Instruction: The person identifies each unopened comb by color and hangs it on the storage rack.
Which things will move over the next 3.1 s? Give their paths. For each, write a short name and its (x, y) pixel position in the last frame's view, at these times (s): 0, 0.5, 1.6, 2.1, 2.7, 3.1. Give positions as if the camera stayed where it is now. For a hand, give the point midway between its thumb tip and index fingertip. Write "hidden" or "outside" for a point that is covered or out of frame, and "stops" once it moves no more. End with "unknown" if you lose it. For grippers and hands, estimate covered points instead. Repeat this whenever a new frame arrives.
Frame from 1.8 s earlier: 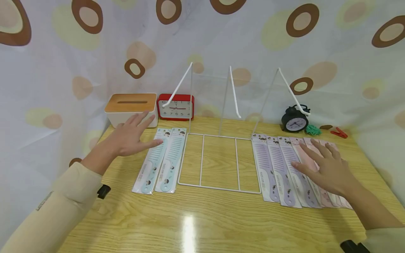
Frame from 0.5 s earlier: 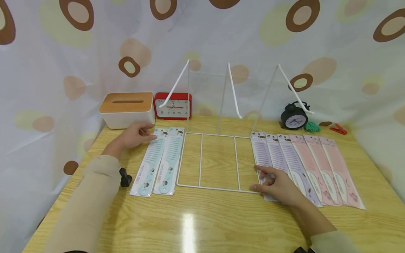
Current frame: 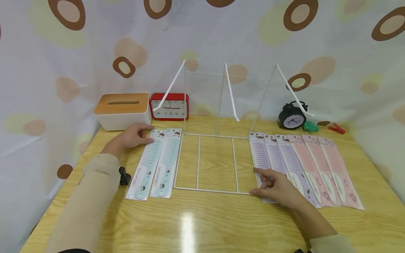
packaged light blue comb: (146, 162) (142, 169) (160, 164) (169, 155) (175, 132) (182, 102)
left hand: (161, 133) (155, 138) (155, 120) (161, 115) (172, 98) (181, 82)

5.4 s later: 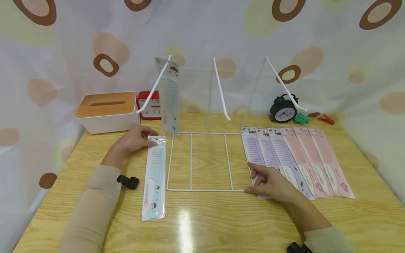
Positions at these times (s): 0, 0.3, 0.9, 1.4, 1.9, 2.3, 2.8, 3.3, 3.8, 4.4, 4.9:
packaged light blue comb: (155, 175) (152, 176) (139, 165) (150, 156) (151, 157) (152, 144) (169, 115) (165, 113) stops
left hand: (164, 138) (158, 134) (144, 129) (143, 114) (149, 112) (154, 106) (165, 111) (168, 113) (163, 116) (170, 163) (179, 181)
right hand: (249, 173) (249, 173) (249, 173) (249, 174) (249, 174) (249, 173) (249, 174) (249, 174) (248, 173) (253, 138) (252, 135)

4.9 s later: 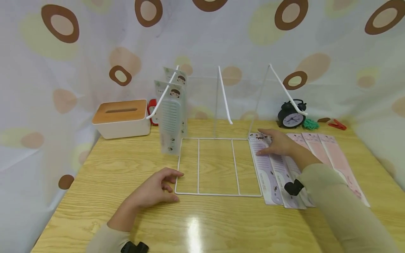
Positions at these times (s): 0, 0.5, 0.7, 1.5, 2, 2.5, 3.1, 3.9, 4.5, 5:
packaged purple comb: (264, 167) (266, 167) (267, 163) (272, 174) (233, 164) (219, 159) (210, 118) (217, 110) stops
right hand: (259, 140) (260, 132) (265, 124) (288, 127) (257, 130) (236, 115) (235, 85) (236, 88) (256, 123) (268, 135)

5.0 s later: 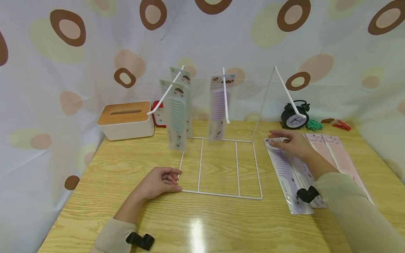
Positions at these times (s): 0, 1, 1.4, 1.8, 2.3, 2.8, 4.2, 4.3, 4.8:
packaged purple comb: (285, 174) (288, 172) (292, 174) (269, 183) (226, 162) (223, 157) (219, 122) stops
right hand: (271, 136) (283, 128) (300, 128) (280, 146) (240, 130) (234, 114) (253, 109) (255, 112) (274, 124)

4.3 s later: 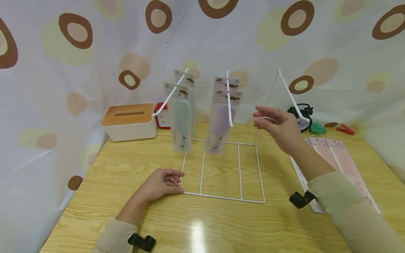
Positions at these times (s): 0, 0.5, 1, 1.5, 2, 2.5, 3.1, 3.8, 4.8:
packaged purple comb: (303, 177) (303, 177) (303, 177) (307, 174) (308, 177) (308, 179) (308, 170) (288, 174) (227, 162)
right hand: (258, 115) (277, 126) (288, 136) (288, 142) (287, 142) (285, 138) (309, 122) (308, 141) (236, 128)

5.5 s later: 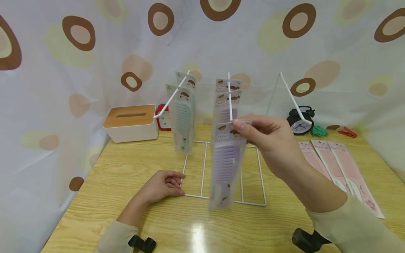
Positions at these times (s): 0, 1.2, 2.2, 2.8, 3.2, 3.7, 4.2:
packaged purple comb: (226, 166) (225, 138) stops
packaged pink comb: (320, 170) (320, 170) (320, 170) (320, 170) (318, 177) (324, 178) (317, 162)
right hand: (238, 126) (247, 115) (288, 136) (298, 144) (292, 145) (308, 133) (328, 131)

